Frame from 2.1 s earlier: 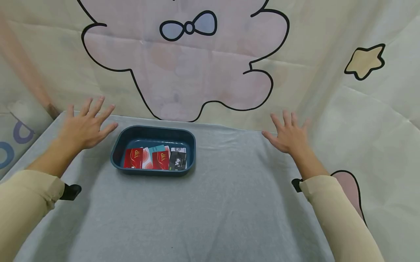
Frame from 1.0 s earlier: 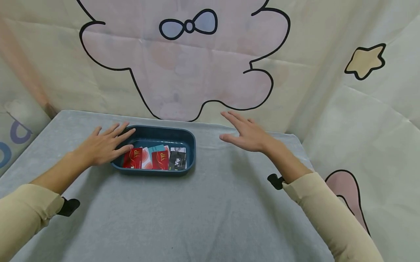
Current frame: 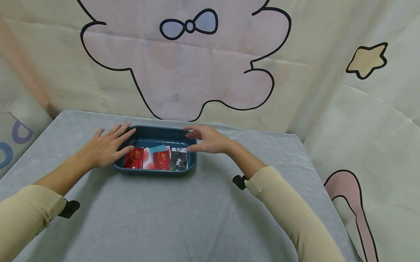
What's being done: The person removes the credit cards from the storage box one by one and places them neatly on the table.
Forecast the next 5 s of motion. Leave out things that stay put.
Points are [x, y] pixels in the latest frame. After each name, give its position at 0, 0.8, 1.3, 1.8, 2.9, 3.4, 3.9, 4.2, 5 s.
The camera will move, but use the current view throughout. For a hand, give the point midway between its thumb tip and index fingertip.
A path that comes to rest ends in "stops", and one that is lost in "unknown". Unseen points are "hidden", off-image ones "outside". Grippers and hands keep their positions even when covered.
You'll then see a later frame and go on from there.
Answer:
black VIP card: [179, 161] [179, 161] [179, 161] [179, 161] [179, 160] [178, 159] [181, 149] [191, 131] [217, 131]
right hand: [187, 139] [176, 148] [175, 150] [174, 150] [172, 151] [174, 151] [185, 135] [198, 121] [226, 124]

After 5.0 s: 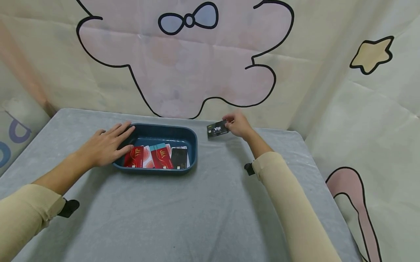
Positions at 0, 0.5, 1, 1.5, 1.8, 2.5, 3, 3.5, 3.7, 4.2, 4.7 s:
right hand: [227, 122] [232, 130] [231, 133] [229, 129] [221, 117] [182, 126] [176, 143] [176, 146] [175, 147] [172, 150] [169, 148]

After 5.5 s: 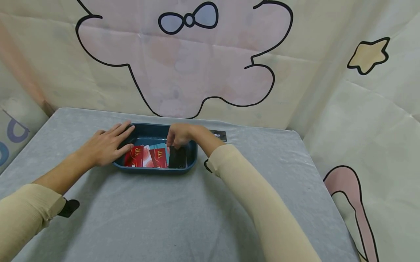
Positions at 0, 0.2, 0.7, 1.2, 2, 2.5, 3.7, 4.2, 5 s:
plain black card: [177, 157] [178, 157] [182, 152] [195, 135] [225, 123] [235, 130] [241, 135] [239, 137] [236, 137]
right hand: [172, 147] [173, 147] [179, 139] [196, 122] [236, 114] [246, 123] [253, 131] [251, 133] [230, 120]

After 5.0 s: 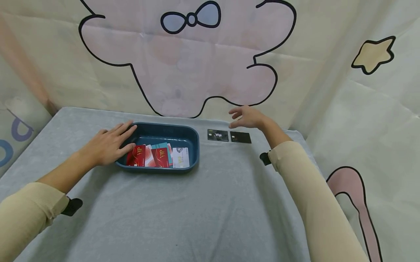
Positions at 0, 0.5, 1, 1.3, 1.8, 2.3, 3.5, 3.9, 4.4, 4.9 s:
right hand: [232, 120] [207, 124] [190, 130] [184, 137] [180, 143] [176, 147] [175, 151] stops

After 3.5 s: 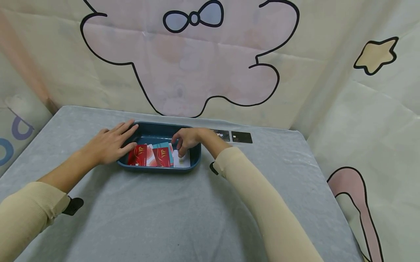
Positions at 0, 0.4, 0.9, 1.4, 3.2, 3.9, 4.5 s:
white card: [182, 158] [182, 158] [181, 158] [181, 158] [194, 130] [215, 130] [221, 141]
right hand: [177, 150] [175, 152] [173, 153] [174, 152] [204, 122] [227, 124] [231, 137]

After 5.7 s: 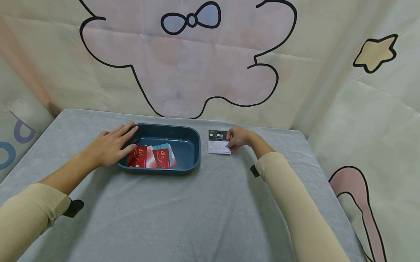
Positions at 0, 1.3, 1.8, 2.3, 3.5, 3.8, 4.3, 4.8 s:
right hand: [231, 145] [218, 122] [194, 123] [174, 131] [158, 150] [159, 151] [160, 152] [160, 148]

